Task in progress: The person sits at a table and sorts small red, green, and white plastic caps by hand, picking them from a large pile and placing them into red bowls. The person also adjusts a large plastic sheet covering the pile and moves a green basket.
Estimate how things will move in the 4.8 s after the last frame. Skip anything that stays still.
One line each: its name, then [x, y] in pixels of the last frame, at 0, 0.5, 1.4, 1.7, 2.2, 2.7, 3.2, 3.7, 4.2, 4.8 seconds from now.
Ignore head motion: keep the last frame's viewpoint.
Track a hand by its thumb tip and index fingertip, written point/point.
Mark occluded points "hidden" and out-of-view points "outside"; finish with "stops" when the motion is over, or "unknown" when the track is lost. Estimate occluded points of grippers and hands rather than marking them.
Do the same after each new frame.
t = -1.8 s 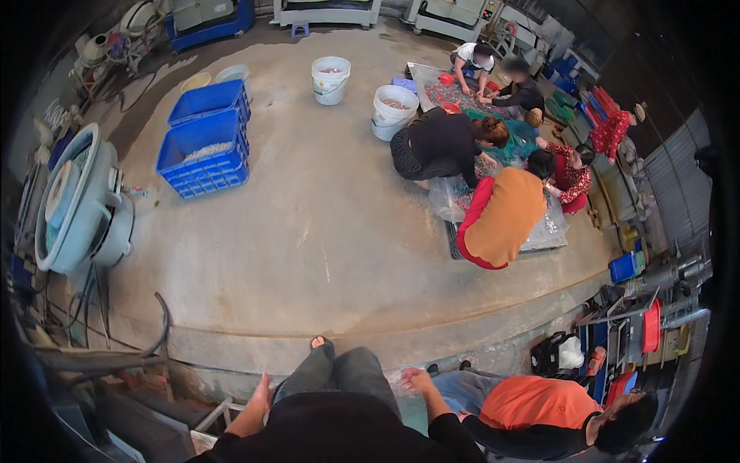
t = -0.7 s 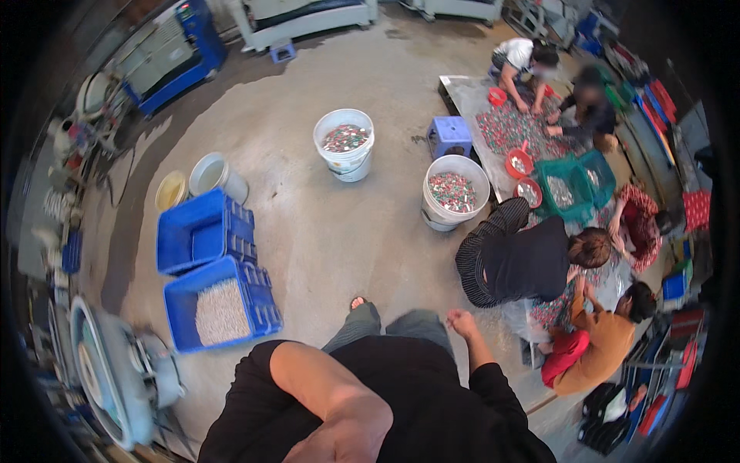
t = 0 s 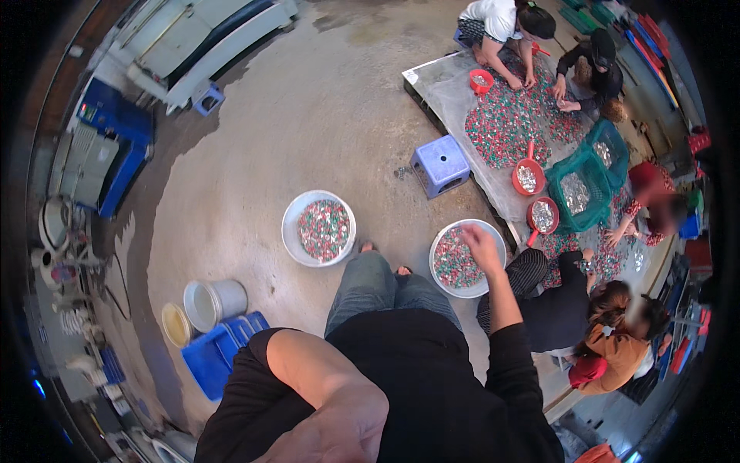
small blue plastic stool: [441, 166] [441, 166] [441, 166] [441, 166] [441, 166] [422, 161] [445, 135] stops
small silver metal buckles: hidden hidden hidden hidden hidden hidden hidden hidden [495, 105] [502, 124]
left hand: outside [367, 155]/[371, 147] [452, 120]/[444, 114] [458, 100]/[450, 101] [469, 76]/[467, 77] [496, 115]/[499, 113] [497, 113]/[498, 113] [493, 120]/[493, 119] [495, 107]/[496, 108] [506, 120]/[506, 122]
right hand: [464, 236]/[463, 231] [411, 206]/[410, 211] [472, 185]/[472, 188] [456, 191]/[449, 193] [445, 178]/[436, 185] [428, 172]/[433, 184] [491, 115]/[491, 115] [500, 127]/[502, 128] [494, 122]/[494, 124] [496, 131]/[498, 132]

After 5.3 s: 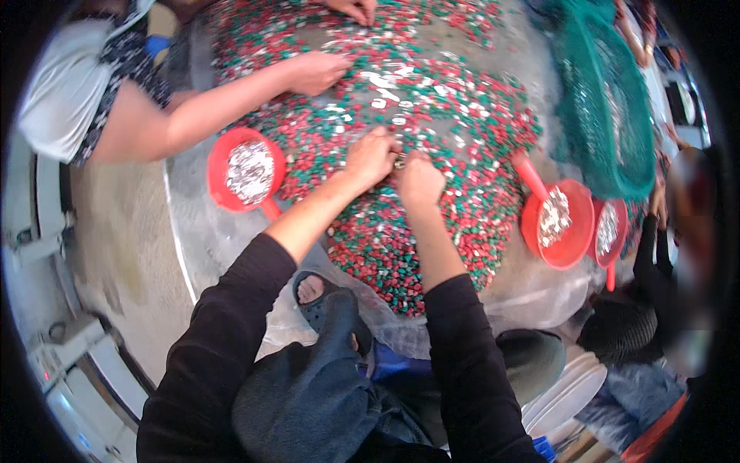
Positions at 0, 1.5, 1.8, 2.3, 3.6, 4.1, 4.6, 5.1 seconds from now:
small silver metal buckles: [397, 160] [373, 178] [396, 168] hidden hidden hidden hidden hidden
small silver metal buckle: hidden hidden hidden hidden [376, 197] [301, 193] [235, 175] [252, 192]
small silver metal buckle: hidden hidden hidden hidden [421, 133] [402, 195] [516, 204] hidden
left hand: [392, 153]/[393, 152] [369, 177]/[372, 180] [389, 168]/[393, 170] [417, 176]/[419, 178] [366, 186]/[372, 180] [293, 199]/[296, 180] [234, 189]/[237, 177] [256, 184]/[258, 173]
right hand: [403, 166]/[411, 163] [405, 166]/[412, 166] [425, 177]/[414, 170] [581, 176]/[559, 173] [406, 143]/[415, 139] [410, 198]/[408, 191] [512, 213]/[513, 206] [573, 232]/[581, 231]

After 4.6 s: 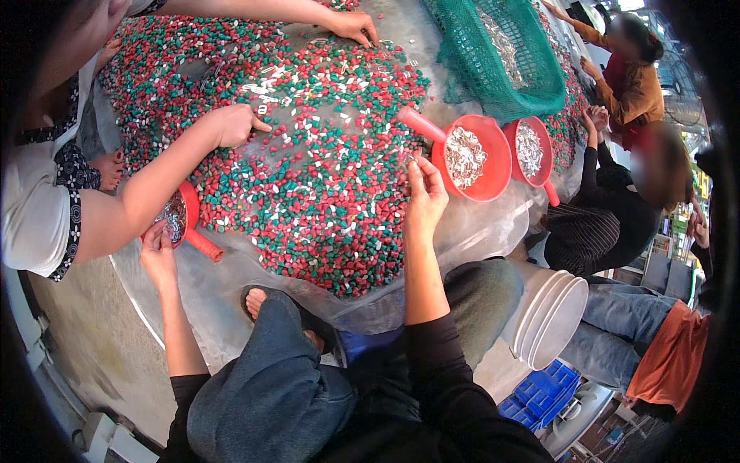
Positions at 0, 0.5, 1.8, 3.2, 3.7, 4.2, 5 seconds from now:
small silver metal buckle: [161, 220] [175, 229] hidden hidden hidden hidden hidden
long silver metal clips: hidden hidden hidden hidden [278, 112] [293, 105] [286, 109]
left hand: [163, 233]/[163, 221] [175, 220]/[174, 210] [241, 104]/[235, 101] [230, 142]/[236, 131] [224, 147]/[230, 137] [234, 151]/[234, 140] [249, 127]/[252, 118]
right hand: [413, 164]/[414, 158] [490, 163]/[498, 159] [270, 92]/[277, 88] [259, 109]/[274, 97] [282, 103]/[282, 96] [303, 108]/[299, 108] [290, 107]/[292, 110]

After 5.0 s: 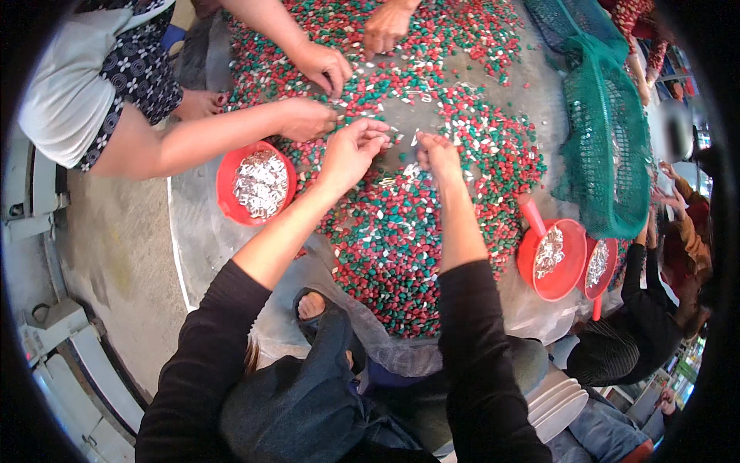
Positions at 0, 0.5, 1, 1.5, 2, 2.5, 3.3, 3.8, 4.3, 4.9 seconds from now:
long silver metal clips: [416, 139] [596, 190] hidden hidden hidden hidden hidden hidden hidden hidden
bunch of silver metal clips: hidden hidden hidden hidden hidden [357, 172] [360, 179] [368, 175] [377, 172] [363, 182]
left hand: [381, 143]/[386, 135] [441, 193]/[452, 173] [376, 167]/[380, 156] [406, 171]/[410, 157] [385, 172]/[392, 165] [356, 172]/[371, 183] [371, 180]/[374, 177] [383, 173]/[383, 167] [371, 175]/[371, 172] [357, 161]/[374, 171]
right hand: [419, 137]/[419, 141] [604, 192]/[599, 193] [562, 151]/[571, 136] [445, 176]/[442, 167] [444, 167]/[441, 158] [395, 187]/[399, 184] [401, 170]/[402, 164] [410, 185]/[404, 175] [408, 182]/[409, 178] [410, 189]/[414, 184]

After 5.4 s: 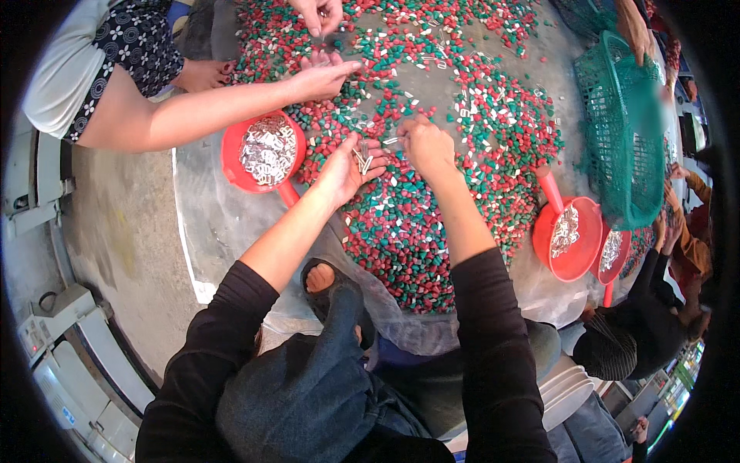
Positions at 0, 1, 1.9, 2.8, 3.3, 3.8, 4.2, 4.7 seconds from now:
left hand: [355, 133]/[375, 144] [499, 182]/[513, 162] [386, 150]/[390, 145] [410, 155]/[414, 150] [274, 169]/[279, 161] [230, 150]/[234, 141] [222, 155]/[230, 146] [372, 183]/[385, 186]
right hand: [405, 142]/[406, 140] [670, 211]/[652, 209] [422, 142]/[432, 129] [432, 166]/[437, 157] [296, 152]/[294, 147] [281, 139]/[282, 134] [546, 188]/[556, 177] [520, 176]/[525, 162]

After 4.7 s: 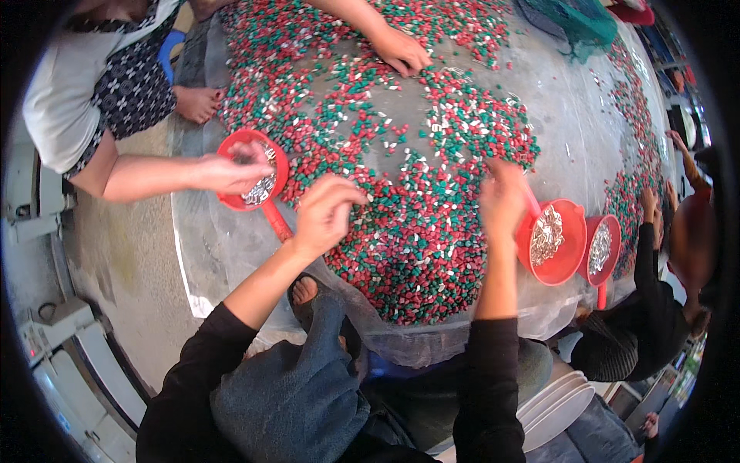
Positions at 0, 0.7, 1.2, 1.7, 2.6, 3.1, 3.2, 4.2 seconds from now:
small silver metal buckle: hidden hidden hidden hidden [450, 187] [462, 218] [476, 218] hidden
left hand: [345, 196]/[357, 198] [506, 152]/[518, 148] [558, 151]/[559, 148] [544, 150]/[543, 148] [402, 136]/[411, 134] [406, 202]/[407, 197] [406, 198]/[406, 193] [387, 146]/[390, 140]
right hand: [495, 183]/[498, 169] [475, 223]/[482, 212] [436, 258]/[466, 244] [457, 236]/[478, 217] [449, 197]/[451, 187] [472, 218]/[469, 213] [493, 225]/[489, 221] [410, 215]/[415, 201]

